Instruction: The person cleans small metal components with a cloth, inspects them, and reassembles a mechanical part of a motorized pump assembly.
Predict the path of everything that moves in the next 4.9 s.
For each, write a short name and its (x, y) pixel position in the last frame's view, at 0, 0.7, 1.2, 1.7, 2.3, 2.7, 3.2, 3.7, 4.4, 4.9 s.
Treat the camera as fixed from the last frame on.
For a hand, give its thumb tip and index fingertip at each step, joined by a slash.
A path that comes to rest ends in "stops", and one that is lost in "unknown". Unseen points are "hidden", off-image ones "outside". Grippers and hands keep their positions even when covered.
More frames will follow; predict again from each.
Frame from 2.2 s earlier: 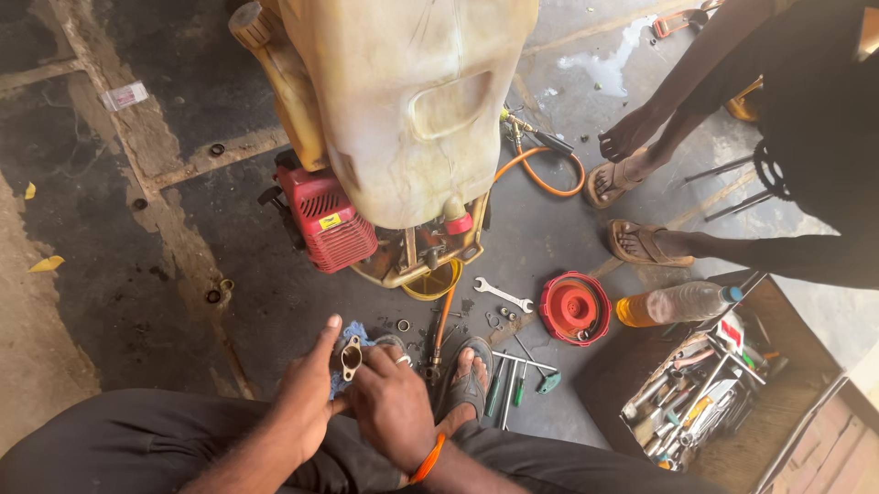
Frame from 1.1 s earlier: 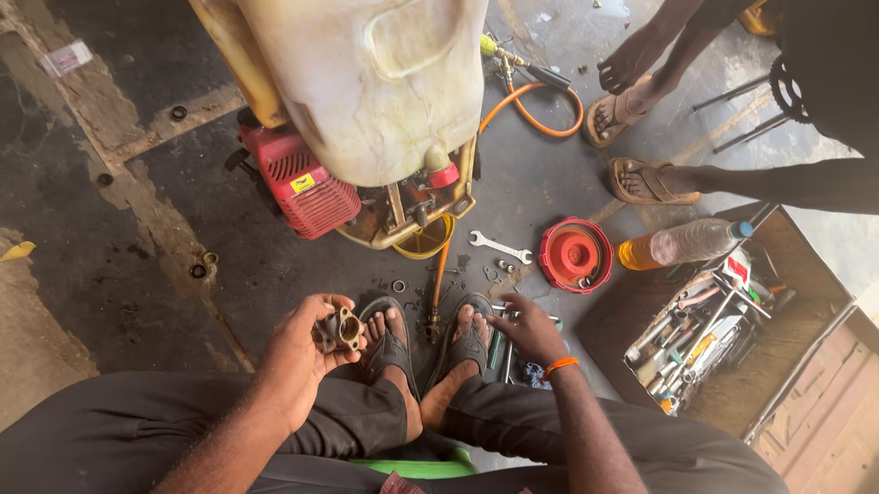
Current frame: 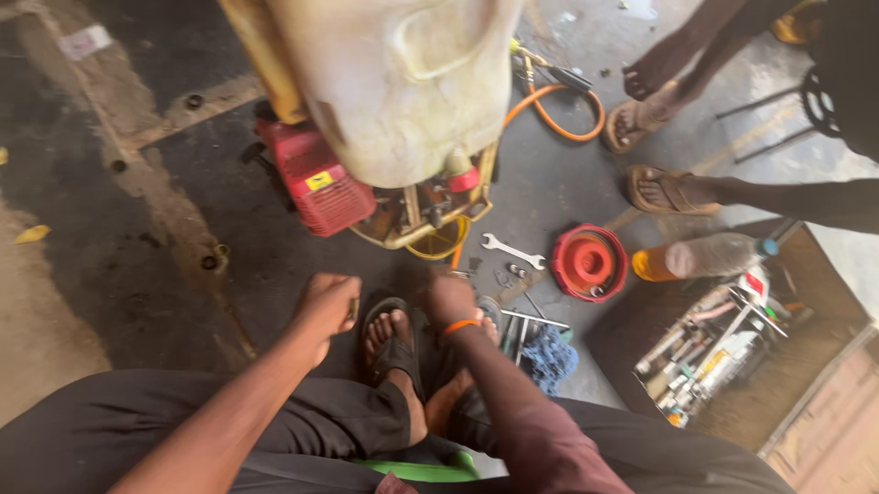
blue cleaning cloth: (549, 357) (549, 357) (549, 357) (549, 357) (549, 357) (547, 345) (550, 299) (517, 319) (565, 307) (560, 320)
flanged brass pump cylinder: (350, 309) (353, 273) (365, 277) (367, 281) (371, 287) stops
small metal ring: (452, 289) (500, 290) (494, 291) (491, 292) (496, 292) (490, 281) (503, 297) (518, 309) (543, 326) (532, 306)
left hand: (361, 282)/(351, 297) (354, 269)/(344, 260) (366, 287)/(357, 265) (373, 272)/(363, 272) (477, 289)/(474, 289) (466, 276)/(474, 283) (478, 293)/(488, 302) (490, 317)/(498, 318) (518, 321)/(522, 334) (508, 300)/(511, 319)
right hand: (424, 290)/(432, 280) (496, 296)/(497, 288) (488, 299)/(492, 289) (484, 299)/(487, 289) (484, 310)/(496, 283) (531, 354)/(556, 332) (558, 323)/(553, 272) (511, 329)/(509, 300) (590, 281)/(573, 283) (629, 307)/(566, 287)

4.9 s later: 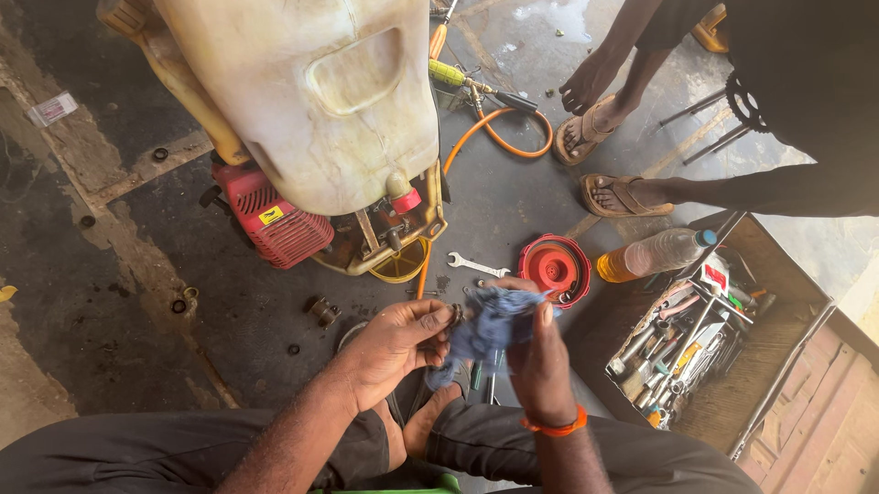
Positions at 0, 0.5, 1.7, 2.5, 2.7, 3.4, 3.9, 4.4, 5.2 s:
blue cleaning cloth: (492, 324) (476, 339) (482, 343) (479, 342) (483, 349) (467, 331) (468, 335) (503, 326) (453, 365)
left hand: (445, 310)/(453, 328) (454, 326)/(472, 327) (451, 339)/(463, 348) (446, 322)/(456, 331) (452, 339)/(465, 349) (439, 315)/(453, 325) (441, 316)/(456, 326) (444, 319)/(455, 319) (435, 315)/(435, 298)
right hand: (552, 303)/(496, 291) (473, 319)/(473, 308) (484, 324)/(477, 312) (455, 344)/(470, 328) (473, 329)/(487, 319) (455, 339)/(463, 304) (462, 332)/(462, 310) (533, 289)/(507, 294) (449, 333)/(446, 321)

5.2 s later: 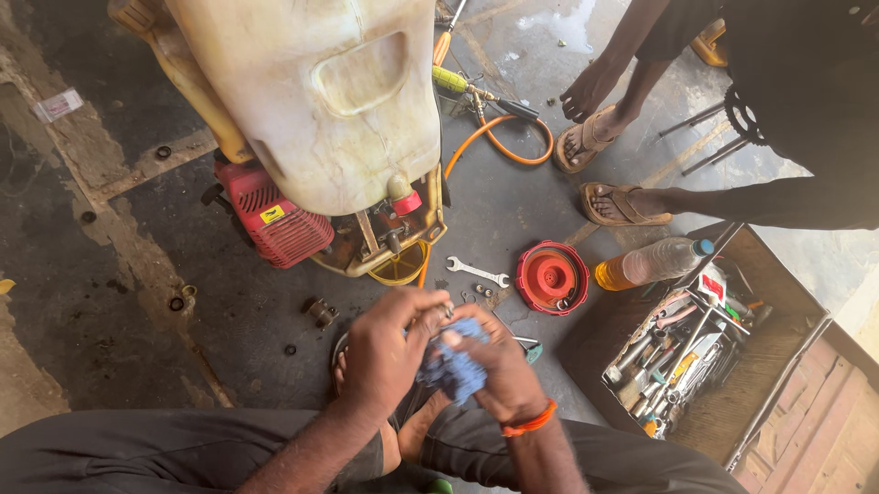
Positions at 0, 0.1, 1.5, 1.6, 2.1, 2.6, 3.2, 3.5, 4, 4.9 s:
blue cleaning cloth: (455, 361) (442, 360) (444, 321) (440, 341) (432, 368) (445, 335) (449, 421) (475, 386) (472, 421) (474, 385)
small metal ring: (445, 310) (433, 303) hidden hidden hidden hidden (440, 370) (453, 369) (463, 389) (456, 382)
left hand: (437, 312)/(438, 294) (430, 305)/(433, 295) (428, 304)/(424, 313) (438, 305)/(434, 309) (453, 322)/(443, 330) (441, 347)/(418, 382) (453, 406)/(444, 365) (446, 389)/(453, 365) (462, 413)/(459, 376) (461, 405)/(447, 393)
right hand: (451, 330)/(448, 318) (461, 316)/(445, 315) (443, 348)/(429, 314) (436, 355)/(427, 319) (465, 360)/(450, 324) (455, 406)/(432, 366) (466, 414)/(448, 383) (469, 411)/(458, 380) (467, 396)/(472, 384) (475, 412)/(476, 374)

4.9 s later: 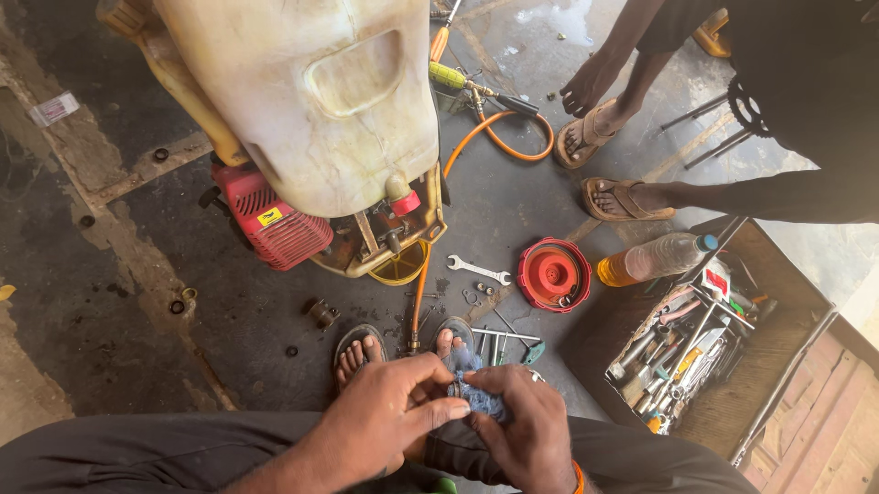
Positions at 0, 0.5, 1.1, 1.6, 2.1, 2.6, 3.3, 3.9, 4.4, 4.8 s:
blue cleaning cloth: (475, 391) (467, 434) (481, 429) (493, 403) (501, 387) (417, 375) (491, 377) stops
small metal ring: (457, 388) (467, 396) (472, 398) (458, 383) (440, 358) (420, 363) (399, 369) (445, 329) (471, 306) (468, 298)
left hand: (462, 411)/(448, 400) (458, 420)/(475, 377) (463, 421)/(475, 385) (452, 401)/(461, 361) (433, 357)/(458, 364) (419, 364)/(430, 363) (398, 369)/(402, 349) (311, 280)/(308, 293) (345, 350)/(311, 306) outside
right hand: (476, 418)/(477, 380) (466, 399)/(459, 389) (480, 400)/(472, 392) (482, 400)/(491, 382) (517, 338)/(495, 336) (420, 388)/(419, 340) (395, 392)/(401, 369) (480, 307)/(483, 304) (470, 305)/(480, 300) (483, 355)/(512, 327)

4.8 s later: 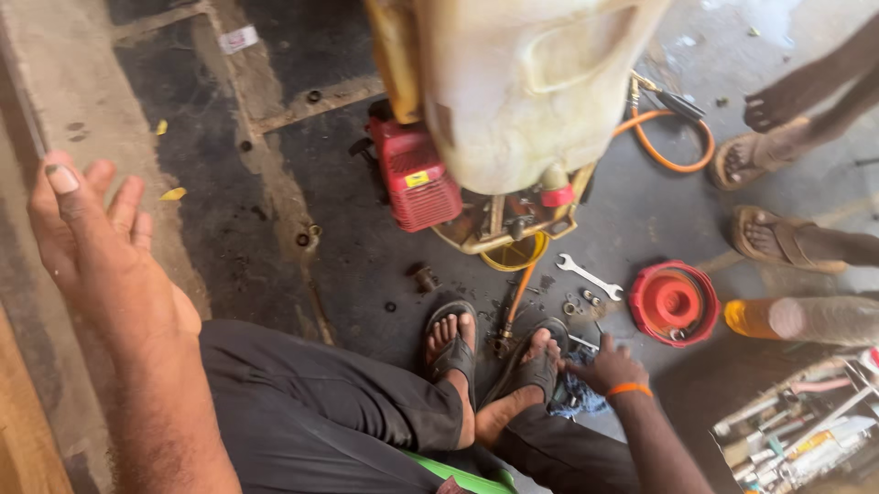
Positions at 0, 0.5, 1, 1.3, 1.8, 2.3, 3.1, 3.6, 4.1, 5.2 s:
blue cleaning cloth: (577, 394) (580, 386) (561, 435) (601, 406) (558, 447) hidden hidden (494, 294) (643, 298) (570, 291)
small metal ring: hidden hidden hidden hidden (466, 326) hidden hidden hidden hidden (491, 298)
left hand: (83, 180)/(68, 151) (236, 179)/(251, 170) (250, 230)/(271, 215) (310, 270)/(335, 265) (308, 251)/(343, 274) (249, 150)/(298, 147) (506, 297)/(481, 248) (479, 302)/(459, 247) (554, 310)/(560, 275) (508, 285)/(510, 300)
right hand: (563, 365)/(600, 345) (580, 365)/(585, 346) (536, 456)/(539, 445) (574, 428)/(597, 414) (510, 430)/(531, 415) (463, 308)/(463, 300) (465, 321)/(468, 311) (469, 307)/(473, 283) (574, 289)/(547, 272) (529, 350)/(524, 289)

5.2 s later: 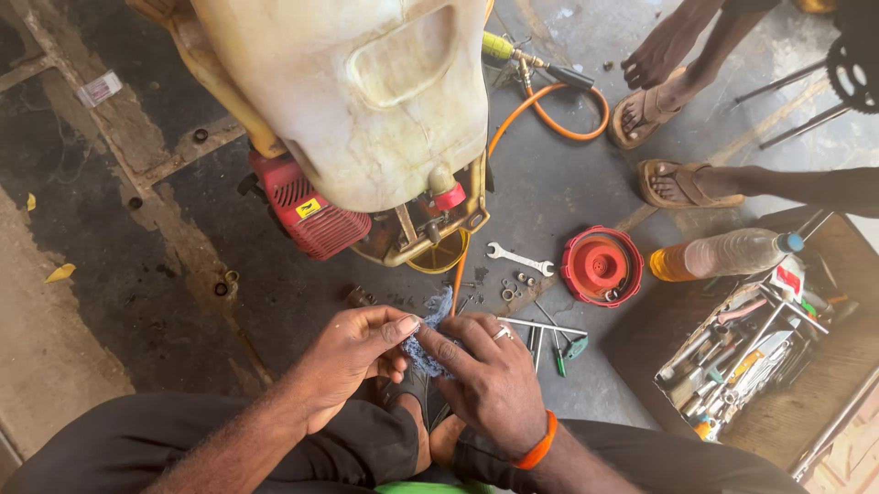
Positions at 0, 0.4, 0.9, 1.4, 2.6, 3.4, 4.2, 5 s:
blue cleaning cloth: (427, 346) (465, 392) (441, 362) (457, 402) (463, 396) (477, 394) (456, 365) (475, 347)
small metal ring: (416, 324) (433, 342) (424, 334) (421, 339) (426, 335) (433, 340) hidden (416, 322)
left hand: (410, 321)/(419, 333) (430, 355)/(440, 326) (420, 332)/(419, 353) (427, 353)/(434, 338) (422, 354)/(430, 329) (427, 357)/(440, 330) (435, 355)/(447, 357) (405, 314)/(433, 325)
right hand: (442, 384)/(419, 327) (468, 358)/(434, 348) (453, 400)/(434, 340) (459, 389)/(429, 349) (469, 376)/(429, 340) (488, 368)/(440, 342) (440, 380)/(440, 341) (515, 308)/(474, 310)

